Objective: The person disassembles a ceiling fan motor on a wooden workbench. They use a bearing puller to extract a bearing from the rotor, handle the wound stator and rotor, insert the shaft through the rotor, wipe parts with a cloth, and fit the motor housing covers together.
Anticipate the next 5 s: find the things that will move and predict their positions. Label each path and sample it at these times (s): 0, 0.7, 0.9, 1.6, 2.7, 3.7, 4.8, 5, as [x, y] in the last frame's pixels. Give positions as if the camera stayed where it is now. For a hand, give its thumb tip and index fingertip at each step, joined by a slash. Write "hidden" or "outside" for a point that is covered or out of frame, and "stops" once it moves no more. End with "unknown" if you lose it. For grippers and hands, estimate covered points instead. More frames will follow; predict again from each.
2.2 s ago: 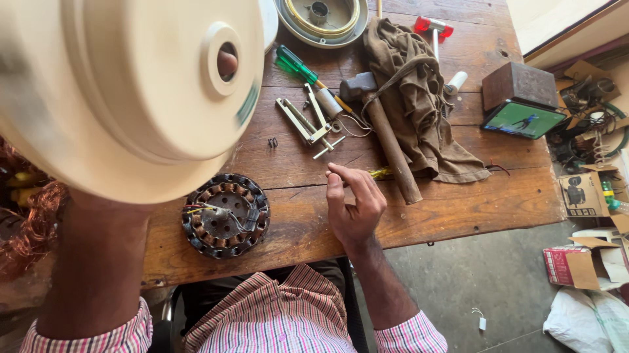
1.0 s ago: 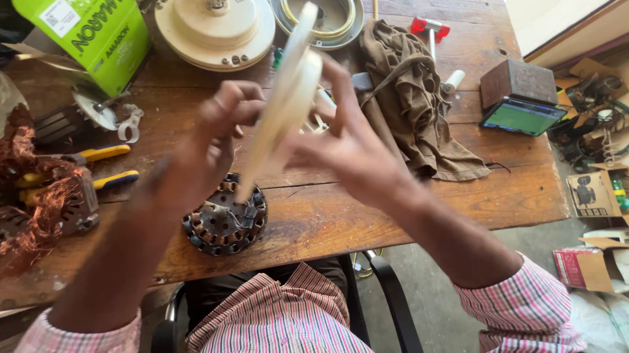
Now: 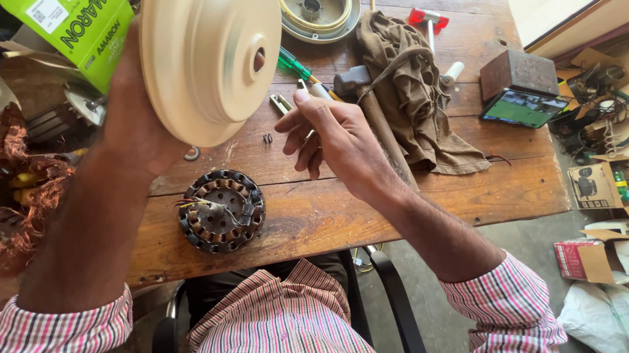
cream fan motor housing cover: [211, 64] [207, 62] [209, 64] [197, 72] [171, 61] [150, 72] [197, 71] [185, 71]
left hand: [141, 12]/[219, 10] [136, 15]/[226, 6] [144, 16]/[226, 15] [198, 120]/[196, 21] [92, 12]/outside [78, 54]/[132, 13] [106, 58]/[186, 30] [107, 58]/[186, 31]
right hand: [307, 98]/[281, 130] [307, 94]/[282, 116] [309, 78]/[298, 65] [232, 145]/outside [291, 131]/[274, 168] [320, 148]/[322, 138] [221, 164]/[251, 21] [219, 166]/[236, 14]

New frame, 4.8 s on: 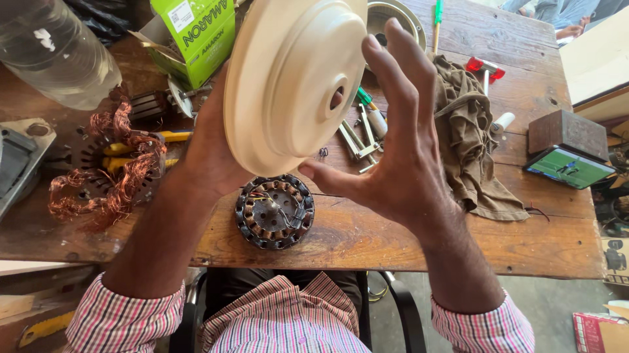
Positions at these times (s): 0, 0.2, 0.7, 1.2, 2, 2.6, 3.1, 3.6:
cream fan motor housing cover: [295, 83] [294, 83] [301, 82] [318, 85] [304, 85] [333, 93] [355, 120] [350, 129]
left hand: [230, 62]/[293, 48] [231, 61]/[293, 49] [258, 69]/[316, 60] [247, 29]/[317, 83] [258, 6]/[332, 56] [286, 46]/[346, 88] [288, 104]/[343, 110] [287, 120]/[348, 130]
right hand: [302, 167]/[377, 54] [300, 168]/[370, 47] [289, 170]/[345, 39] [310, 139]/[330, 87] [335, 175]/[376, 122] [325, 186]/[404, 124] [381, 179]/[420, 158] [374, 175]/[409, 149]

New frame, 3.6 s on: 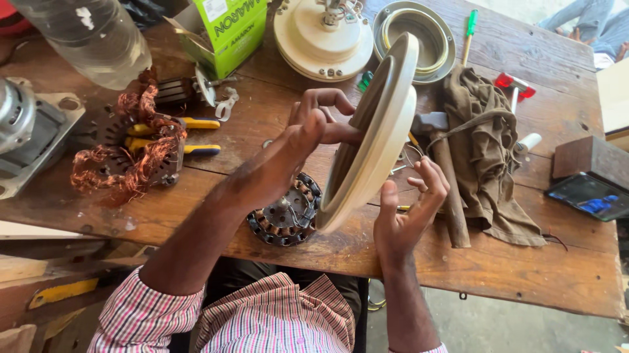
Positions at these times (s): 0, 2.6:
left hand: [308, 117]/[367, 134] outside
right hand: [388, 182]/[427, 160] [402, 303]/[411, 294]

